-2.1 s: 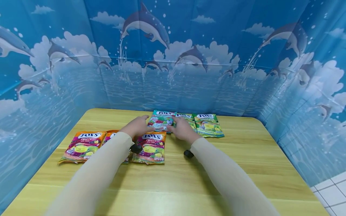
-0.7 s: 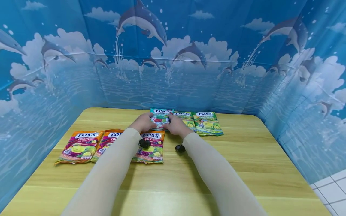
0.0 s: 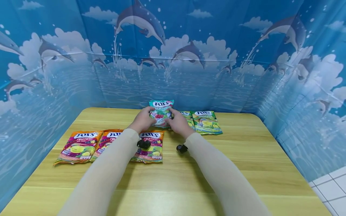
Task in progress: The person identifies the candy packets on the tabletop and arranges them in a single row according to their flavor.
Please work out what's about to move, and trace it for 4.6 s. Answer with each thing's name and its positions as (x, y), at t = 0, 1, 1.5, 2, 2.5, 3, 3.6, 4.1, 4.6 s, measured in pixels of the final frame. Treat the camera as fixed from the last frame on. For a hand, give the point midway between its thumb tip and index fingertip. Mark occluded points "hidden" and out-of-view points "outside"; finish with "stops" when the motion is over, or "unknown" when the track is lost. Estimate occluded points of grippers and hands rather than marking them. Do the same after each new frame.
teal Fox's mint candy packet: (161, 113) (175, 116) (181, 126) (182, 140) (182, 146) (182, 149) stops
left hand: (162, 114) (174, 113) (179, 121) (180, 133) (180, 140) (180, 144) (181, 146) (181, 149) (182, 150)
right hand: (172, 113) (190, 114) (197, 123) (197, 134) (196, 140) (196, 144) (196, 147) stops

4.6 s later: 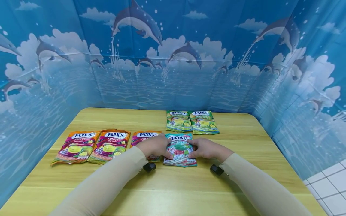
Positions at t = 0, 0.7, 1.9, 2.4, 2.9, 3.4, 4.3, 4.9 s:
left hand: (179, 149) (179, 149) (179, 149) (179, 150) (179, 150) (179, 150) (177, 138) (174, 121)
right hand: (192, 148) (192, 148) (192, 148) (192, 148) (192, 148) (192, 148) (196, 139) (199, 121)

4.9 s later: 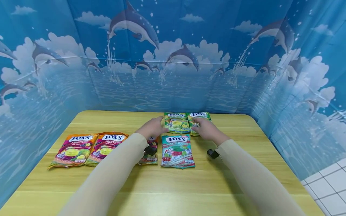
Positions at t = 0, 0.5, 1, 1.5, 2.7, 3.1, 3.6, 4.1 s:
green Fox's candy packet: (176, 122) (176, 122) (177, 122) (176, 122) (177, 121) (178, 118) (183, 117) (191, 119)
left hand: (172, 123) (176, 122) (178, 123) (178, 124) (178, 121) (179, 118) (184, 117) (192, 119)
right hand: (197, 123) (192, 119) (188, 121) (187, 122) (187, 120) (188, 118) (193, 118) (201, 120)

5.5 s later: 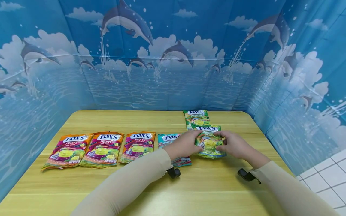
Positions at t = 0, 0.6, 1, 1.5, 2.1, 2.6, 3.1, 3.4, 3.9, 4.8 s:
green Fox's candy packet: (209, 142) (207, 148) stops
left hand: (209, 139) (206, 148) (206, 151) stops
right hand: (219, 141) (217, 148) stops

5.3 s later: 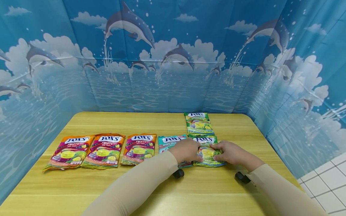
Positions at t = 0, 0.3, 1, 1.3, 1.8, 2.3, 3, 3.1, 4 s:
left hand: (207, 154) (207, 152) (192, 128) (191, 126) (194, 125) (198, 128) stops
right hand: (217, 152) (217, 152) (217, 131) (215, 126) stops

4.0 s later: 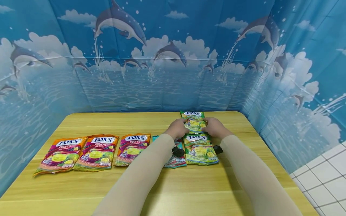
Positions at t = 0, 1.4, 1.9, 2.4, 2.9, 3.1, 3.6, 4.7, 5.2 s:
green Fox's candy packet: (194, 122) (203, 115) (212, 120) (226, 130) (230, 142) (231, 145) stops
left hand: (194, 125) (204, 114) (212, 118) (223, 129) (229, 141) (229, 144) (229, 148) stops
right hand: (207, 124) (217, 117) (224, 119) (236, 128) (241, 139) (241, 142) (242, 146) stops

